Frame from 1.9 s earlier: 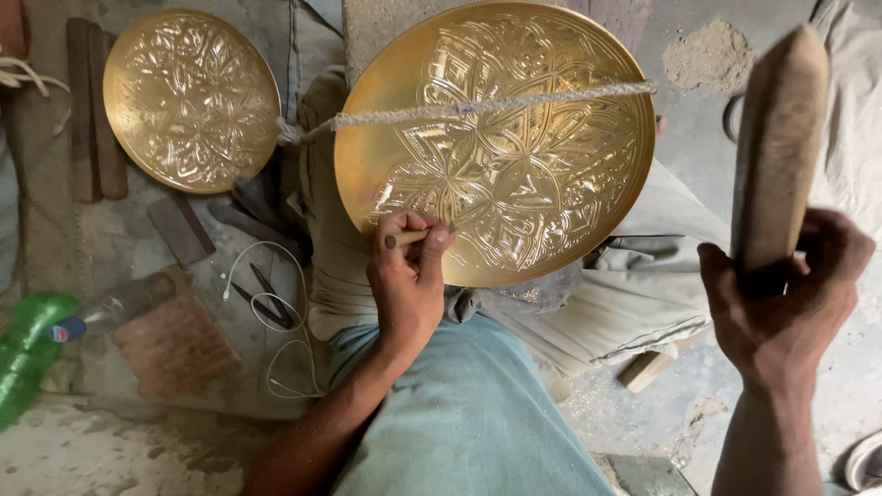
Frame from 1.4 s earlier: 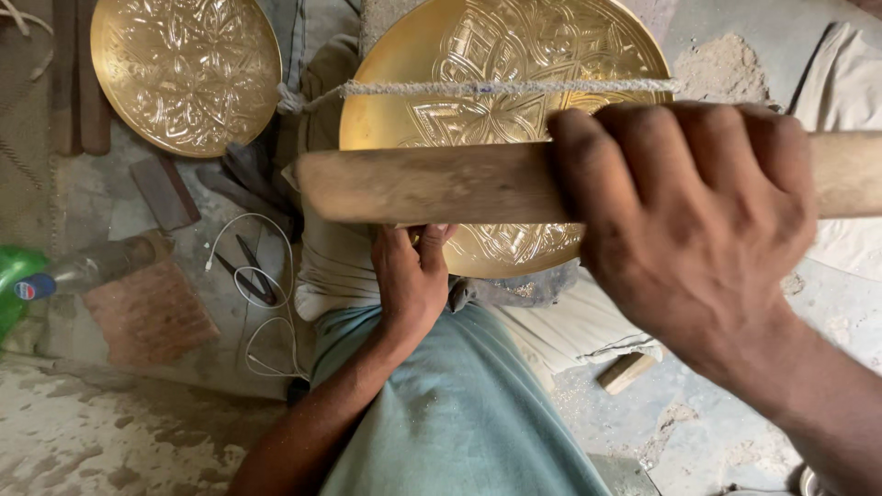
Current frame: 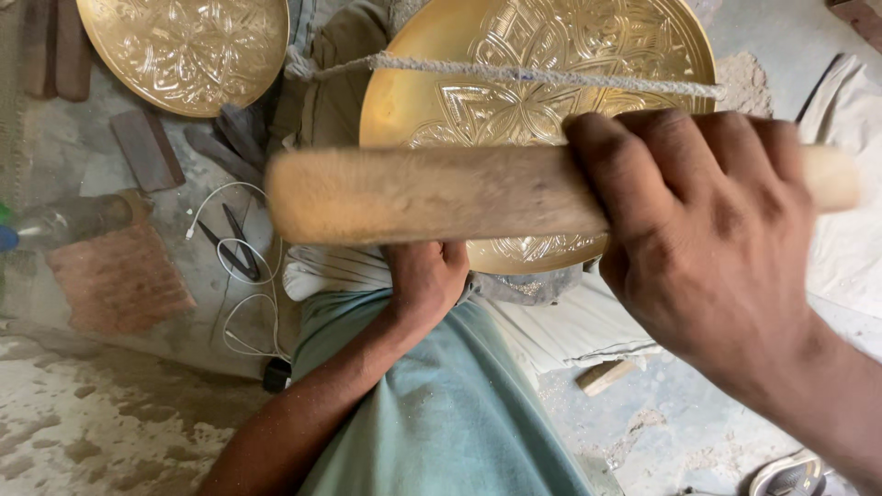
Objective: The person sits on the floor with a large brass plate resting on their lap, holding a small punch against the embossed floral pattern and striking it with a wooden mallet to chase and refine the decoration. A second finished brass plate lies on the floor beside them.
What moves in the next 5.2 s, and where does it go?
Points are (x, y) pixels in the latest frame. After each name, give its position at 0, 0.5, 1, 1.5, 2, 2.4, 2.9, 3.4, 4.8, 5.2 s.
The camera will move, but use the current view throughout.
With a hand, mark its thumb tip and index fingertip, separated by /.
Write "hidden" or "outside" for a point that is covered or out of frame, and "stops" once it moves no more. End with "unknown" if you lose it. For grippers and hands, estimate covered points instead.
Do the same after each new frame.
wooden mallet stick: (562, 189) (611, 177) (629, 174) (642, 173) (646, 174) (647, 195) (645, 200) (648, 196) (651, 145) (637, 185)
small metal punch: hidden hidden (464, 210) (467, 213) (472, 216) (475, 222) (476, 227) (479, 227) stops
left hand: (457, 225)/(453, 215) (478, 216)/(463, 223) (485, 219)/(472, 210) (491, 221)/(476, 210) (496, 224)/(480, 213) (497, 228)/(482, 218) (496, 231)/(483, 217) (502, 233)/(482, 230) (509, 242)/(487, 233) (511, 245)/(488, 237)
right hand: (600, 167)/(589, 114) (667, 200)/(633, 130) (693, 219)/(659, 137) (703, 234)/(671, 147) (706, 231)/(666, 153) (715, 216)/(680, 145) (706, 204)/(671, 146) (701, 196)/(658, 145) (702, 191)/(660, 129) (712, 188)/(667, 150)

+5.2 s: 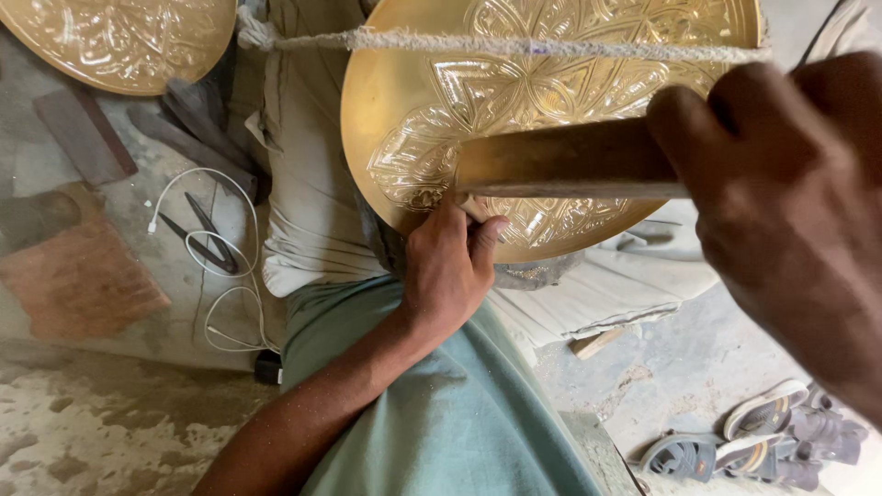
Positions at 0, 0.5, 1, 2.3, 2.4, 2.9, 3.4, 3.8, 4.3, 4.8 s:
wooden mallet stick: (641, 157) (623, 171) (612, 187) (654, 159) (627, 168) (616, 144) (627, 116) (604, 150) (588, 159) (584, 174)
small metal punch: (473, 208) (474, 219) (471, 235) (448, 175) (446, 183) (437, 175) (434, 176) (427, 195) hidden hidden
left hand: (503, 220)/(479, 214) (505, 228)/(479, 223) (506, 233)/(484, 233) (461, 185)/(449, 173) (460, 189)/(448, 156) (458, 187)/(438, 182) (457, 188)/(436, 183) (456, 191)/(435, 182) (451, 200)/(437, 195) (444, 207)/(434, 207)
right hand: (721, 158)/(675, 118) (667, 160)/(644, 120) (684, 194)/(653, 119) (702, 184)/(694, 102) (699, 162)/(678, 107) (679, 163)/(660, 119) (672, 161)/(659, 106) (669, 150)/(643, 93) (659, 158)/(636, 86) (648, 163)/(621, 110)

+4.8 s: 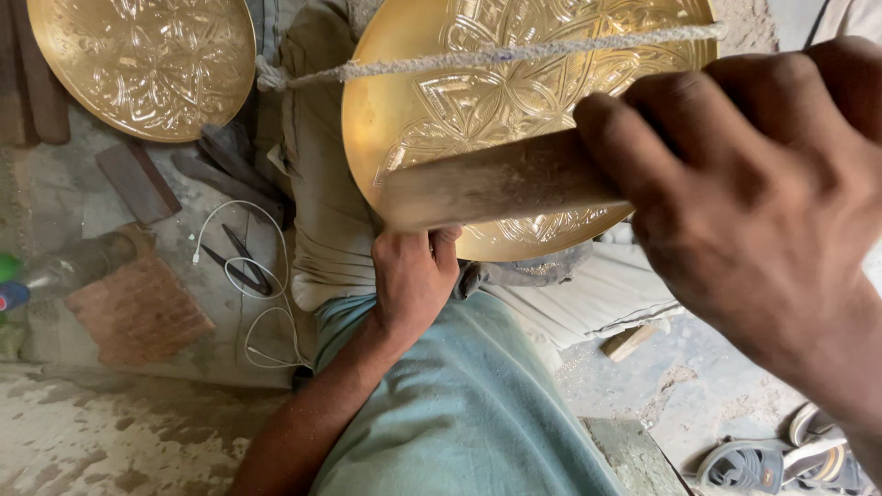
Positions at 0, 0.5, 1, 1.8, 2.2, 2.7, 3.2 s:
wooden mallet stick: (576, 168) (558, 174) (546, 174) (612, 135) (588, 152) (577, 160) (575, 144)
left hand: (456, 217)/(447, 218) (456, 224)/(448, 226) (460, 229)/(448, 230) (481, 215)/(457, 208) (483, 219)/(456, 218) stops
right hand: (637, 151)/(603, 103) (602, 141)/(594, 111) (619, 152)/(584, 119) (643, 129)/(621, 66) (649, 114)/(632, 92) (650, 137)/(617, 106) (621, 153)/(616, 128)

